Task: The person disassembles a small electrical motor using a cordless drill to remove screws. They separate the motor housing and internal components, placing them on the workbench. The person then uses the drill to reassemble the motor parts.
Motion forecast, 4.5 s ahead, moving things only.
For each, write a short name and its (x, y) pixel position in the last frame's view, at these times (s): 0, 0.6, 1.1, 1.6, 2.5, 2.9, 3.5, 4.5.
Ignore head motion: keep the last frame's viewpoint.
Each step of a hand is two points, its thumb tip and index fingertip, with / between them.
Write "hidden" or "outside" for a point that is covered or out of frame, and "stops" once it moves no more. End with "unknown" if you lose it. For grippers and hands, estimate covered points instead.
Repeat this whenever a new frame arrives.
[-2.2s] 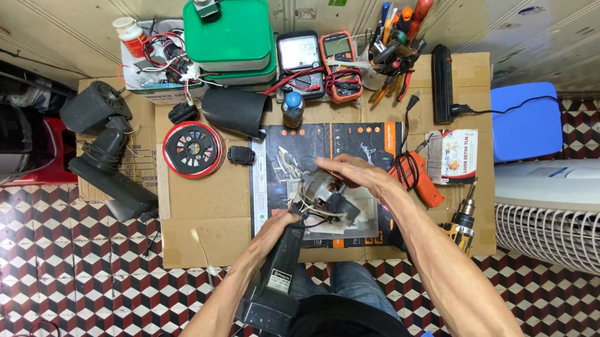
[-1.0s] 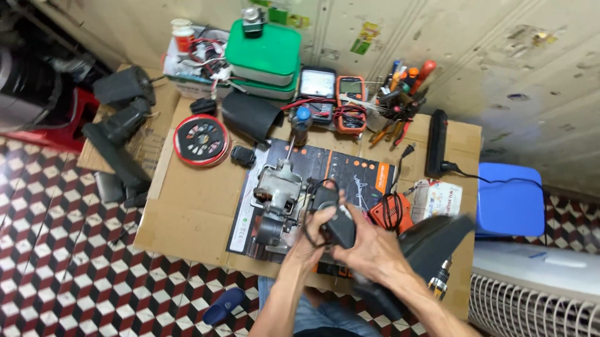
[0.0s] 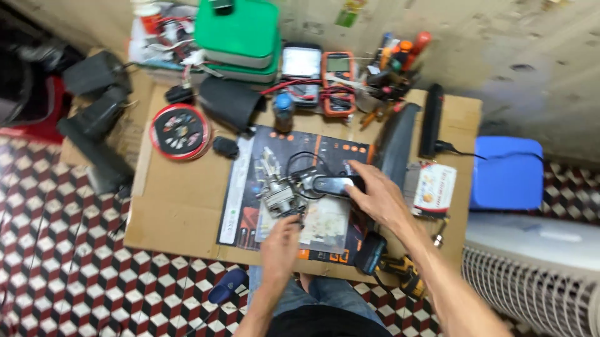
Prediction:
black fan stand with exposed motor: (342, 185) (338, 183) (338, 189) (342, 190) (331, 190) stops
yellow and black cordless drill: (405, 271) (405, 271) (426, 271) (534, 281) (374, 200) (371, 197) (369, 195) (368, 181)
left hand: (297, 228)/(296, 217) (281, 219)/(282, 224) (292, 216)/(290, 216) (286, 211)/(292, 218) (282, 220)/(288, 219) stops
right hand: (353, 194)/(355, 168) (396, 261)/(382, 267) (405, 262)/(406, 261) (508, 307)/(497, 291) (370, 209)/(369, 214) (369, 206)/(369, 213) (369, 207)/(369, 214) (372, 200)/(368, 205)

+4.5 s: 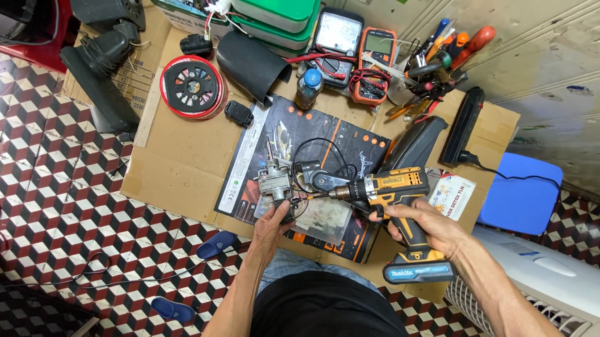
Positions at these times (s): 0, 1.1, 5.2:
black fan stand with exposed motor: (345, 183) (350, 169) (350, 169)
round black vented motor cover: (191, 87) (191, 87) (180, 137)
left hand: (285, 204)/(291, 205) (291, 211)/(280, 206) (204, 166)/(172, 120)

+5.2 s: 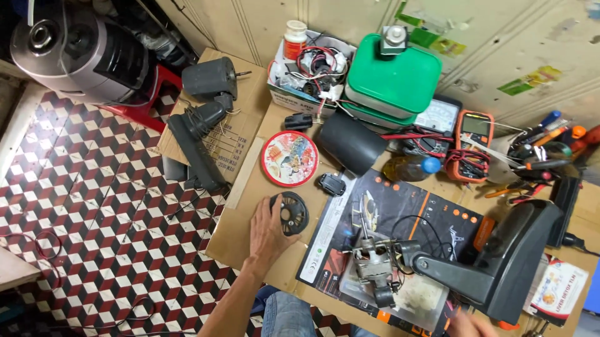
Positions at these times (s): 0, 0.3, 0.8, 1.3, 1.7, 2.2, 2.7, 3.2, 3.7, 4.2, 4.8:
red-rimmed printed tin lid with gold underside: (289, 158) (289, 158) (289, 158) (287, 149) (287, 148) (288, 146) (289, 146) (286, 148) (291, 154) (237, 196) (261, 206)
left hand: (299, 238)/(278, 194) (304, 183)/(296, 165) (291, 201)/(290, 197) (279, 154)/(265, 145) (287, 151)/(272, 143) (286, 149)/(275, 140) (280, 151)/(274, 139) (280, 156)/(271, 144) (275, 161)/(272, 151) (245, 220)/(241, 217) (268, 237)/(268, 235)

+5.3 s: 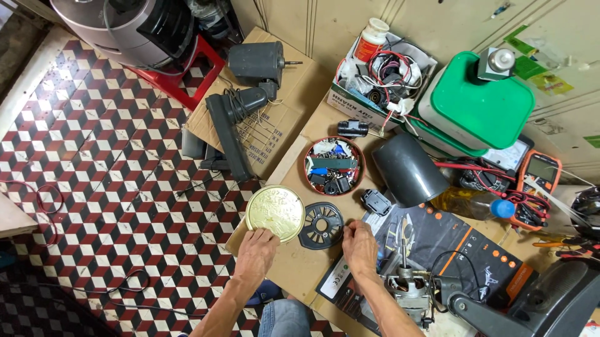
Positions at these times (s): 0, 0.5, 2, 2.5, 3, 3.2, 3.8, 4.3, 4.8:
round black vented motor cover: (321, 226) (332, 228) (346, 234) (346, 234) (346, 234) (346, 234) (346, 234) (326, 227) (332, 206)
red-rimmed printed tin lid with gold underside: (276, 214) (278, 214) (349, 237) (349, 237) (349, 237) (349, 237) (349, 237) (326, 228) (331, 208)
round red tin of small parts: (332, 167) (332, 167) (332, 167) (332, 167) (332, 167) (333, 175) (342, 141) (348, 145) (348, 145)
black cordless flashlight: (352, 128) (352, 128) (429, 145) (562, 119) (554, 122) stops
left hand: (272, 248)/(275, 243) (266, 249)/(270, 243) (438, 154)/(435, 126) (573, 133)/(547, 103) (283, 218)/(278, 217) (307, 189)/(303, 178) (311, 144)/(309, 151) (283, 233)/(267, 220) (278, 195)/(261, 178)
right hand: (346, 227)/(351, 225) (341, 228)/(356, 211) (371, 279)/(381, 264) (379, 299)/(391, 284) (359, 285)/(360, 274) (357, 280)/(357, 270) (372, 309)/(373, 298) (375, 329)/(377, 317) outside

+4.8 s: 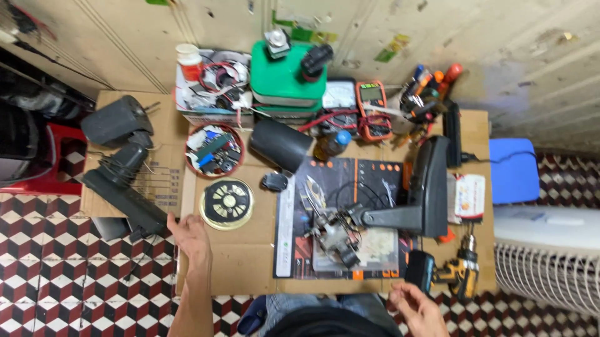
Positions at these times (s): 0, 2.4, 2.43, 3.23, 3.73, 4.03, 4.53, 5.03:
black fan stand with exposed motor: (391, 218) (380, 206) (381, 207) (384, 202) (387, 202) stops
yellow and black cordless drill: (458, 272) (457, 335) (457, 336) (414, 313) (412, 316) (413, 317) (412, 316) (411, 313)
left hand: (194, 218)/(171, 214) (302, 192)/(305, 192) (303, 191)/(305, 193) (301, 186)/(306, 185) (303, 184)/(301, 188) (300, 181)/(301, 185) (310, 188)/(299, 188) (314, 191)/(306, 197)

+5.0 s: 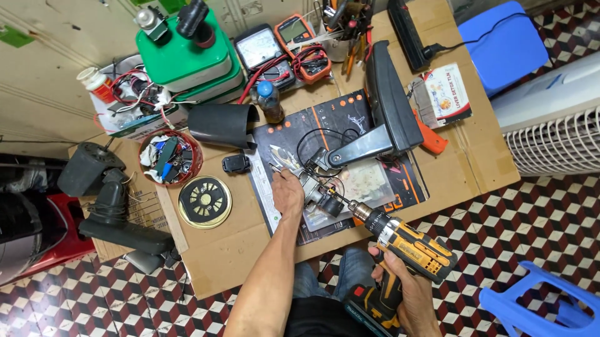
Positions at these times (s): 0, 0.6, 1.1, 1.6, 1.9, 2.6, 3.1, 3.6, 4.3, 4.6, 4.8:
yellow and black cordless drill: (405, 256) (397, 248) (388, 242) (382, 242) (387, 239) (390, 237) (392, 239) (390, 240) (393, 244) (393, 271) (383, 275)
left hand: (284, 168)/(284, 177) (279, 170)/(286, 180) (277, 172)/(284, 182) (288, 162)/(283, 178) (298, 167)/(288, 179) (299, 166)/(288, 182) (299, 166)/(290, 182) (299, 165)/(288, 181) stops
right hand: (388, 252)/(383, 243) (379, 243)/(373, 236) (368, 238)/(364, 231) (361, 244)/(357, 235) (362, 241)/(359, 233) (366, 236)/(364, 229) (367, 236)/(365, 230) (366, 237)/(364, 232) (372, 243)/(369, 233) (369, 266)/(365, 255) (361, 271)/(358, 262)

